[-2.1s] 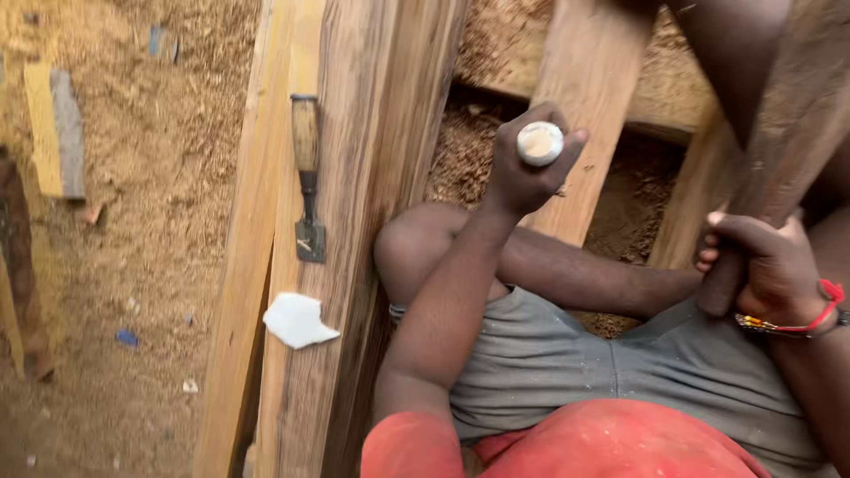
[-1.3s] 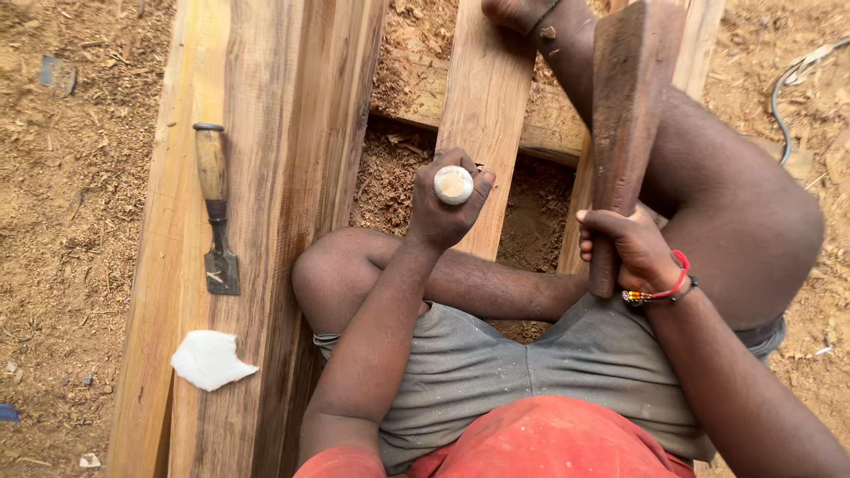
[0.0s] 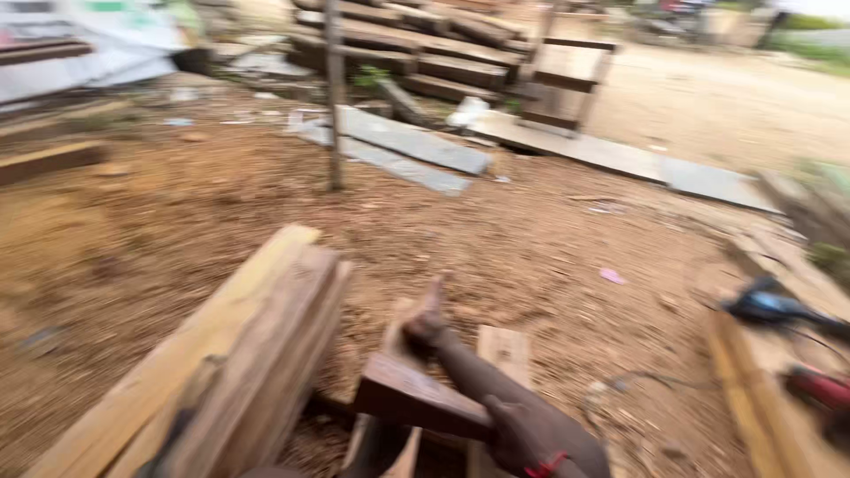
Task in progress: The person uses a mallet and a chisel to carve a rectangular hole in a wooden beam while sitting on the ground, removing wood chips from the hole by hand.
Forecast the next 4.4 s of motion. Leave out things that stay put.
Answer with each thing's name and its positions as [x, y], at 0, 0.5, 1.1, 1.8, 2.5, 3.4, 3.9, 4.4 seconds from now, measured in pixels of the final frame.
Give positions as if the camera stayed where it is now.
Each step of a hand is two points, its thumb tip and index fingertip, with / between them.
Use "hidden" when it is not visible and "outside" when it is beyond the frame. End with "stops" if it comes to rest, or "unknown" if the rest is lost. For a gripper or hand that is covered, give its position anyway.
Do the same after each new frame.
wooden mallet: [432, 401] [578, 263] [560, 324] [480, 359] [415, 427] [451, 370] [423, 442] [423, 442]
chisel with round silver-rimmed top: [388, 413] [389, 413] [382, 422] [386, 425] hidden [387, 432] [388, 441] [388, 441]
left hand: [418, 404]/[410, 411] [415, 413]/[407, 414] [405, 418]/[395, 426] [407, 426]/[396, 438] [400, 413]/[402, 419] [407, 434]/[395, 432] outside outside
right hand: [480, 406]/[482, 397] [572, 319]/[572, 304] [397, 304]/[404, 300] [491, 433]/[498, 408] [479, 443]/[479, 434] [490, 447]/[504, 424] outside outside

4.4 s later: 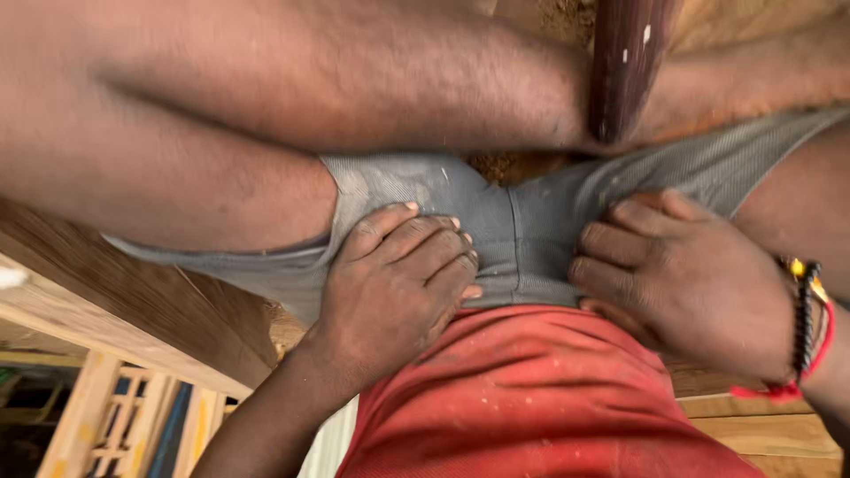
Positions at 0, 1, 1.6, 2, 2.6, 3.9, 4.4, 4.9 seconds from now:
wooden mallet: [631, 53] [631, 53] [631, 53] outside hidden hidden hidden hidden

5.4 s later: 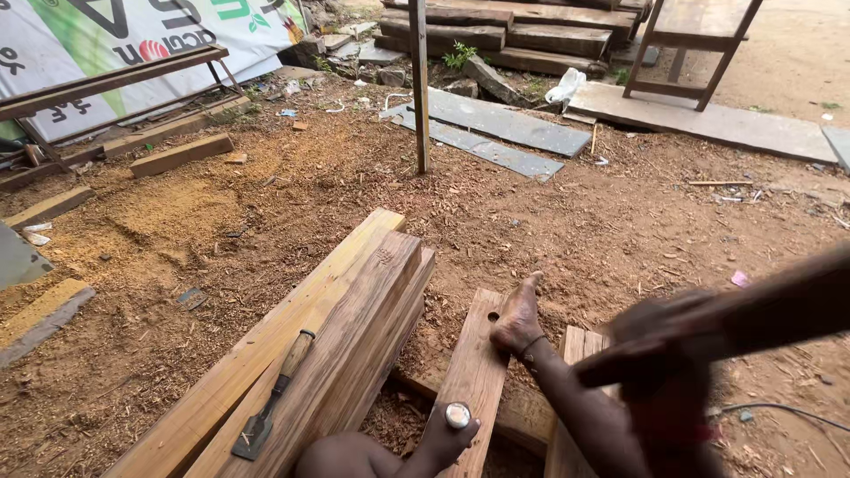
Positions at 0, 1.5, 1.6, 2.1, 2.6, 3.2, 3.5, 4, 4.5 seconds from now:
wooden mallet: [757, 319] [729, 288] [712, 338] [531, 402] [560, 386] [553, 386] [556, 386] [561, 395] [579, 470]
chisel with round silver-rimmed top: [457, 417] [455, 422] [456, 421] [454, 426] [464, 412] [474, 398] [442, 417] [445, 415] [441, 429]
left hand: [484, 418]/[474, 427] [480, 420]/[468, 431] [480, 420]/[469, 431] [481, 428]/[467, 408] [476, 382]/[480, 380] [505, 400]/[490, 399] [473, 411]/[460, 410] [476, 415]/[464, 401] [477, 427]/[461, 414]
right hand: [547, 268]/[518, 296] [539, 272]/[511, 298] [546, 274]/[523, 297] outside/[555, 461] [565, 461]/[577, 466] [560, 456]/[569, 462] [564, 457]/[572, 467] [559, 475]/[570, 474] outside

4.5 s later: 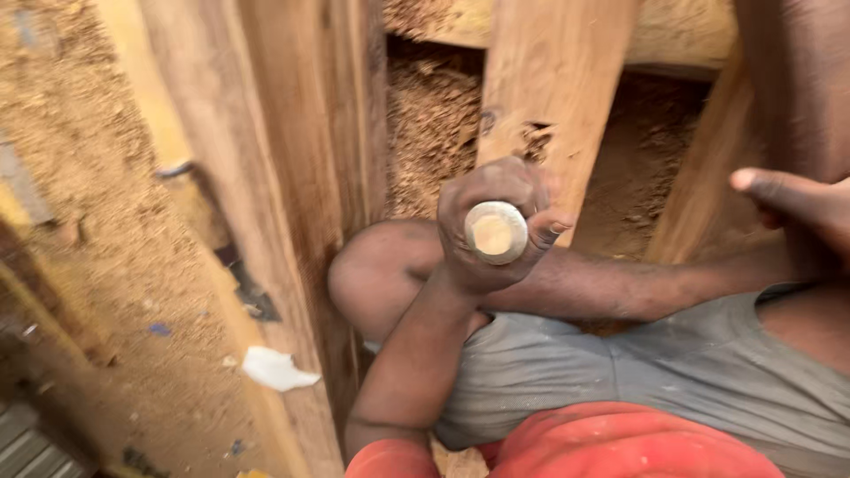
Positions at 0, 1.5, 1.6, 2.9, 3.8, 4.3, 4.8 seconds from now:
wooden mallet: [797, 93] outside outside hidden outside hidden [776, 123]
chisel with round silver-rimmed top: [494, 234] [523, 171] [516, 171] [541, 156] [539, 146] [533, 134] [525, 143]
left hand: [573, 216]/[532, 199] [586, 156]/[549, 174] [579, 151]/[544, 172] [581, 148]/[554, 159] [585, 150]/[562, 153] [581, 136]/[560, 134] [575, 135]/[553, 151]
right hand: [732, 175]/[756, 182] [767, 160]/[805, 118] [808, 166]/outside outside [838, 182]/outside unknown

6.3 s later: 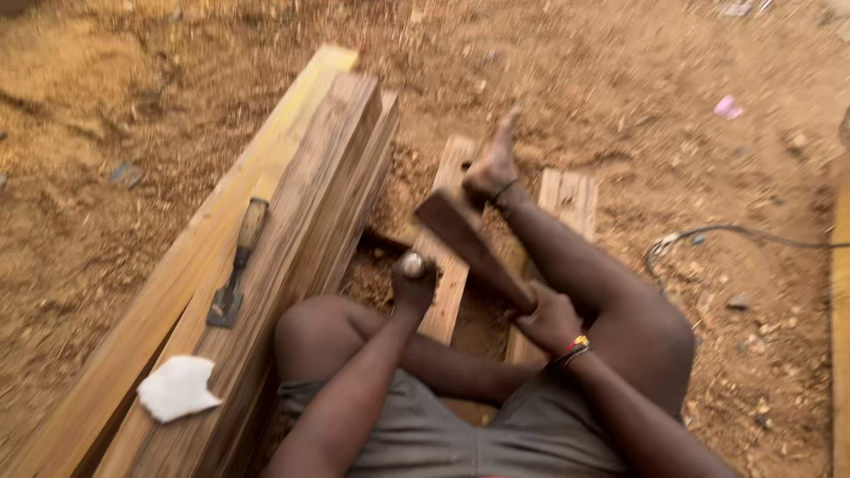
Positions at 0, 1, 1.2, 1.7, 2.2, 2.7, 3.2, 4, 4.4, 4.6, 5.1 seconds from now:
wooden mallet: [475, 250] [489, 311] [488, 314] [478, 281] [628, 255] [556, 250] [637, 236] [503, 243] [516, 234] [510, 236] [503, 234]
chisel with round silver-rimmed top: [413, 267] [391, 266] [386, 264] [423, 272] [438, 269] [438, 269] [438, 279] [439, 275] [434, 282] [437, 273] [440, 285]
left hand: [433, 260]/[428, 267] [419, 258]/[404, 259] [417, 261]/[402, 263] [447, 265]/[433, 271] [463, 270]/[446, 272] [458, 271]/[445, 274] [457, 275]/[446, 279] [461, 271]/[451, 278] [460, 279]/[444, 283] [464, 271]/[446, 277] [468, 281]/[445, 288]
right hand: [506, 313]/[519, 295] [502, 375]/[519, 383] [501, 379]/[520, 390] [501, 342]/[515, 339] [587, 269]/[594, 268] [504, 239]/[520, 225] [592, 240]/[609, 236] [515, 306]/[532, 297] [514, 294]/[524, 301] [509, 287]/[521, 291] [501, 286]/[513, 290]

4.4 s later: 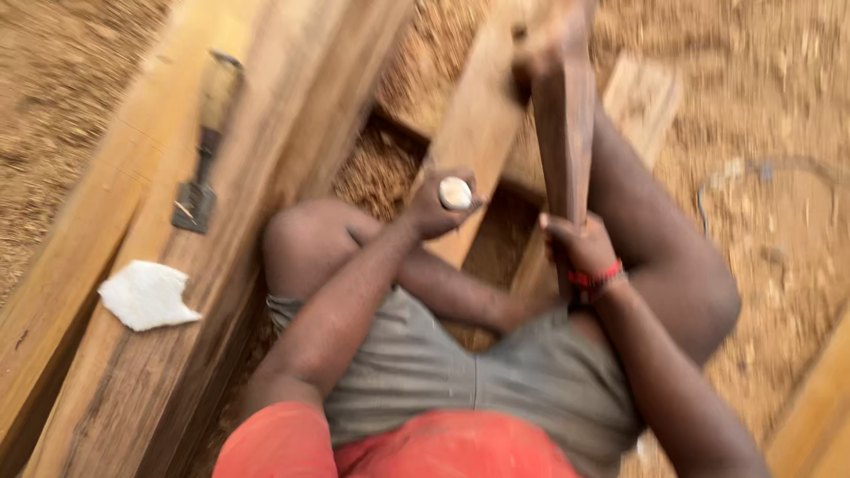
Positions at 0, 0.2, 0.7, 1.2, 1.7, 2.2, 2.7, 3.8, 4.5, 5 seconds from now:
wooden mallet: [564, 146] [556, 146] [547, 142] [546, 136] [510, 161] [525, 194] [521, 191] [760, 139] [780, 114] [620, 132]
chisel with round silver-rimmed top: [454, 195] [459, 184] [461, 200] [374, 150] [410, 158] [433, 146] [428, 146] [474, 159] [469, 172] [466, 181]
left hand: [487, 197]/[467, 197] [494, 187]/[470, 191] [496, 202]/[467, 204] [417, 130]/[407, 143] [448, 149]/[434, 150] [466, 147]/[453, 148] [469, 144]/[449, 158] [499, 166]/[486, 174] [495, 173]/[480, 181] [491, 181]/[475, 186]
right hand: [544, 220]/[553, 228] [539, 209]/[552, 215] [530, 206]/[542, 212] [530, 211]/[543, 206] [501, 233]/[513, 233] [516, 238]/[525, 241] [531, 246]/[534, 250] [713, 135]/[742, 125] [793, 125]/[786, 136] [604, 197]/[635, 190]

